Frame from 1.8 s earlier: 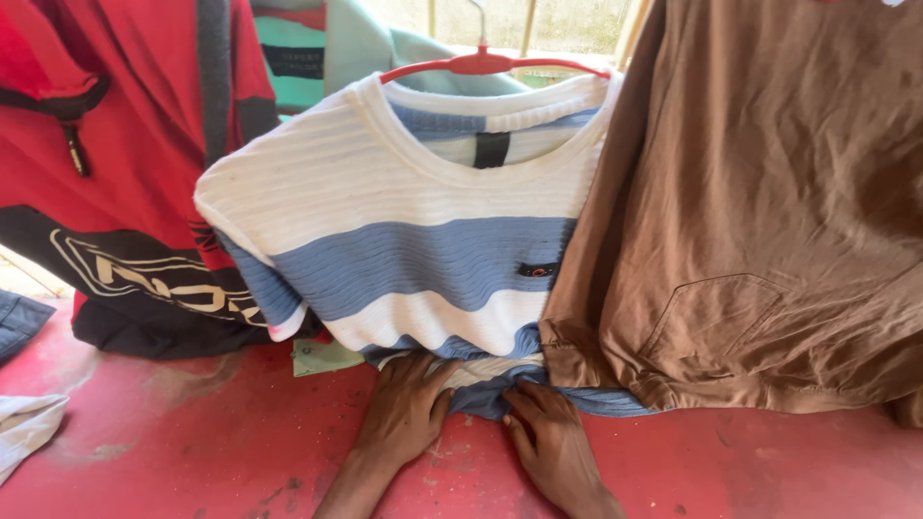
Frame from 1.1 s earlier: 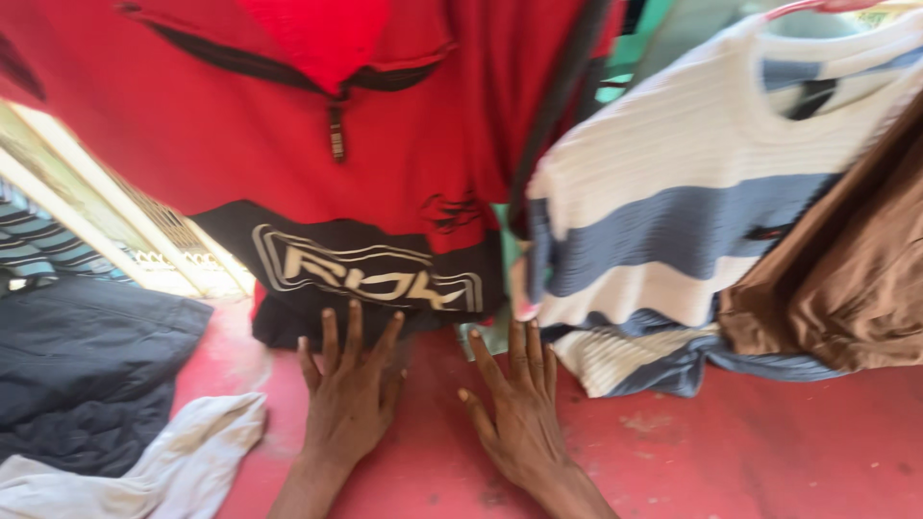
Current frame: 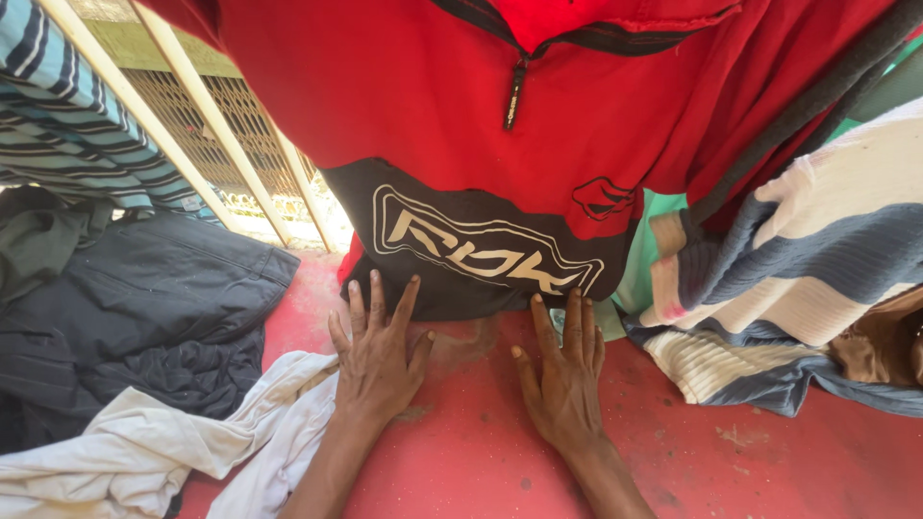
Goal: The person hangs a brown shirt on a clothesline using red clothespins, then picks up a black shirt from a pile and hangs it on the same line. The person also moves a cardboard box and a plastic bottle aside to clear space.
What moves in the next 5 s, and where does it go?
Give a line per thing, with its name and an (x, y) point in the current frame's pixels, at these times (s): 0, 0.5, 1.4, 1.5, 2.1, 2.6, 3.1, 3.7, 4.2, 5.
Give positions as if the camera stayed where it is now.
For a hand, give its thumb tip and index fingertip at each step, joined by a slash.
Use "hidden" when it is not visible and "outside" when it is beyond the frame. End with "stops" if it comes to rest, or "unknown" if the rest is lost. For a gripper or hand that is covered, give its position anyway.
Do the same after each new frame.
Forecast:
dark green-black shirt: (32, 252) (32, 252) outside outside outside outside (34, 388) outside outside (90, 331)
left hand: (431, 336)/(413, 275) (413, 346)/(399, 284) (48, 301)/(21, 292) (49, 300)/(28, 292) (161, 319)/(151, 302) (231, 348)/(236, 326) (2, 311)/outside (137, 313)/(149, 315) (160, 361)/(156, 343) (312, 333)/(318, 327)
right hand: (519, 349)/(540, 297) (491, 357)/(509, 303) (166, 374)/(171, 319) (166, 375)/(174, 319) (199, 375)/(211, 332) (312, 296)/(282, 296) (342, 276)/(303, 281) (222, 358)/(247, 275) (375, 294)/(361, 282) (328, 385)/(343, 318)

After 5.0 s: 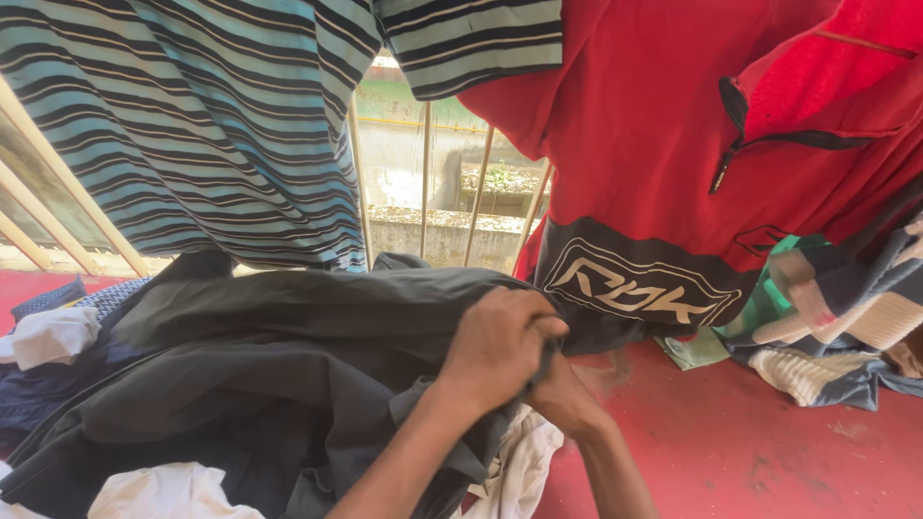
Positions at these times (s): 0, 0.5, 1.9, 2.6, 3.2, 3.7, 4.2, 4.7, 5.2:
dark green-black shirt: (382, 324) (451, 344) (641, 373) (705, 371) (742, 392) (780, 391) stops
white long-sleeved garment: (512, 469) (512, 469) (512, 469) (512, 469) (504, 444) (495, 454) (569, 380) (552, 400) (683, 272)
left hand: (556, 320)/(546, 320) (465, 291)/(472, 285) (460, 344)/(447, 352) (471, 356)/(458, 358) (465, 365)/(468, 361) (492, 348)/(488, 339) (489, 429)/(481, 407) (555, 305)/(541, 289) (591, 434)/(555, 331)
right hand: (503, 381)/(504, 328) (578, 325)/(575, 302) (475, 416)/(476, 378) (740, 358)/(761, 334) (608, 394)/(602, 363) (469, 433)/(496, 344) (664, 287)/(666, 280) (508, 344)/(535, 288) (700, 236)/(690, 215)

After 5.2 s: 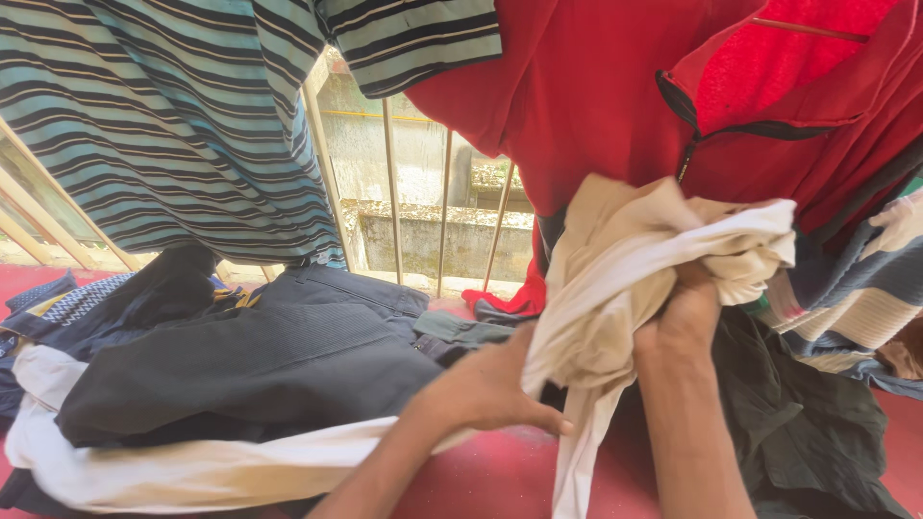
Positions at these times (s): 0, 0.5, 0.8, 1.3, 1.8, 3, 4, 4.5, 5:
white long-sleeved garment: (635, 274) (669, 282) (685, 289) (585, 296) (640, 297) (593, 317) (336, 288) (318, 291) (307, 283)
left hand: (565, 436)/(536, 332) (582, 426)/(552, 342) (552, 353)/(531, 290) (564, 242)/(577, 182) (619, 311)/(603, 227) (529, 279)/(548, 247) (313, 278)/(313, 214) (402, 329)/(389, 294) (395, 334)/(379, 282)
right hand: (681, 236)/(673, 215) (743, 261)/(717, 238) (788, 268)/(764, 259) (540, 344)/(548, 285) (621, 293)/(649, 268) (622, 296)/(607, 271) (447, 334)/(441, 319) (502, 347)/(503, 330) (588, 347)/(585, 333)

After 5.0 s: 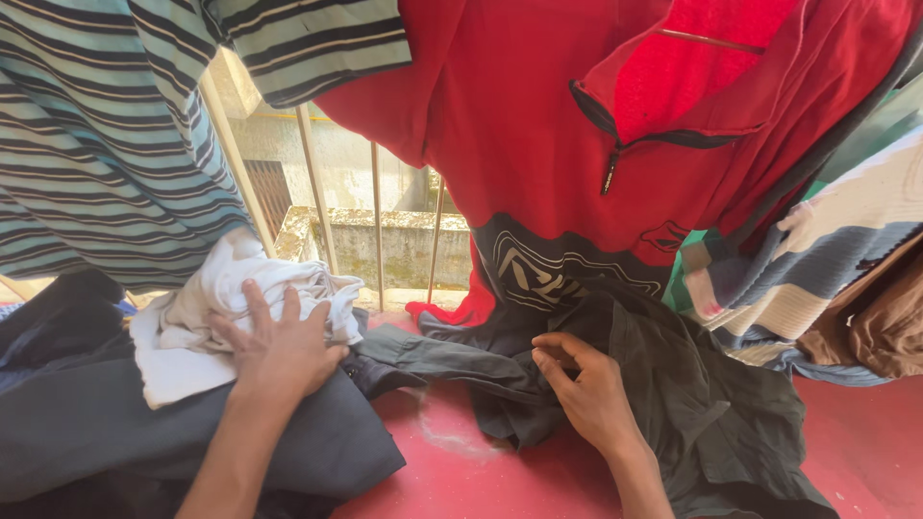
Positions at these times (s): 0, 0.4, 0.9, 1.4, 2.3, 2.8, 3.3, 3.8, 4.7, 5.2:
dark green-black shirt: (663, 396) (663, 396) (635, 375) (640, 383) (638, 408) (678, 405) (862, 396) (789, 410) (768, 405) (814, 408)
left hand: (344, 357)/(325, 304) (495, 383)/(484, 323) (507, 422)/(507, 371) (455, 355)/(456, 341) (589, 420)/(542, 338) (631, 381)/(607, 356) (788, 359)/(744, 320) (751, 388)/(726, 361) (736, 380)/(715, 356) (818, 399)/(772, 332)
right hand: (537, 356)/(535, 342) (561, 359)/(557, 344) (605, 389)/(642, 326) (605, 382)/(624, 365) (622, 391)/(623, 419) (677, 373)/(671, 355) (883, 354)/(830, 345) (793, 376)/(780, 374) (782, 384)/(769, 380) (771, 374)/(766, 402)

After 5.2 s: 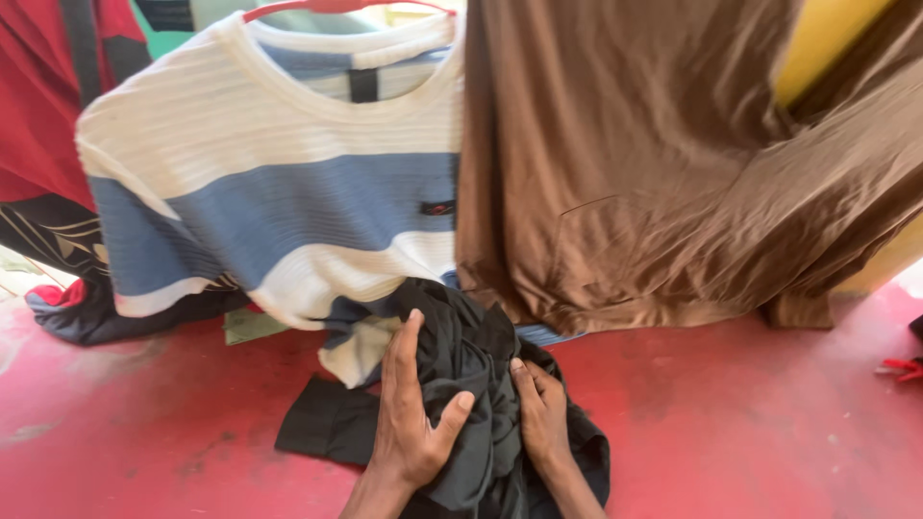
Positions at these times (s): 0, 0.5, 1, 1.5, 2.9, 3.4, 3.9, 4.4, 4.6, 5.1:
dark green-black shirt: (483, 404) (808, 412) (814, 401) (789, 407) outside outside outside stops
red clothespin with white clip: (903, 369) (903, 369) (903, 369) (903, 369) (903, 369) (861, 303) (744, 330) (747, 340) (741, 338) (683, 330)
black clothespin: hidden outside outside outside hidden outside (853, 315) (844, 322) (844, 321) (848, 308)
left hand: (468, 395)/(413, 317) (687, 379)/(600, 310) (688, 368)/(646, 325) (677, 374)/(641, 332) (770, 337)/(746, 313) (765, 337)/(737, 313) (779, 351)/(724, 311) (791, 349)/(753, 321) (783, 346)/(741, 321) (698, 336)/(683, 320)
right hand: (517, 359)/(518, 391) (767, 319)/(750, 353) (735, 352)/(723, 325) (726, 355)/(728, 369) (922, 344)/(911, 305) (904, 320)/(899, 298) (804, 330)/(797, 292) (803, 332)/(790, 309) (801, 333)/(796, 304) (805, 322)/(801, 298)

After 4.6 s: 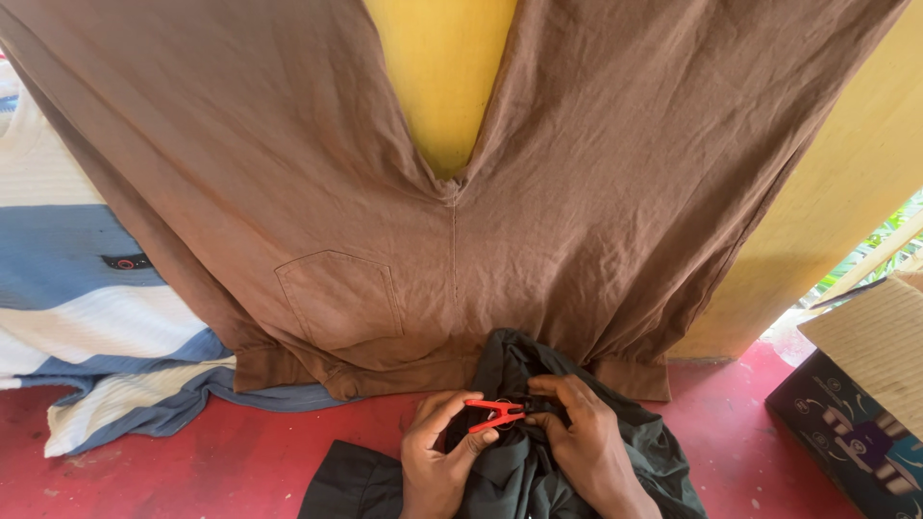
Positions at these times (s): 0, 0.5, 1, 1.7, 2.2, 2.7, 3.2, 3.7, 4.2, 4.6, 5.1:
red clothespin with white clip: (495, 414) (449, 397) (462, 413) (470, 415) (480, 413) (488, 409) (492, 411) (502, 402) (505, 404) (561, 367) (710, 391)
black clothespin: (537, 409) (556, 396) (514, 407) (518, 418) (510, 414) (525, 413) (531, 408) (540, 408) (548, 409) (590, 379) (728, 402)
left hand: (496, 429)/(476, 394) (436, 404)/(437, 385) (480, 428)/(462, 391) (485, 430)/(469, 385) (492, 431)/(482, 387) (495, 423)/(483, 387) (502, 427)/(485, 384) (506, 409)/(498, 383) (511, 409)/(502, 383) (538, 387)/(532, 347) (582, 397)/(577, 371)
right hand: (535, 418)/(535, 385) (549, 406)/(553, 379) (521, 419)/(528, 390) (546, 425)/(522, 403) (534, 423)/(515, 404) (550, 416)/(529, 401) (533, 422)/(523, 400) (540, 416)/(541, 379) (543, 418)/(544, 380) (576, 392)/(590, 357) (736, 393)/(758, 381)

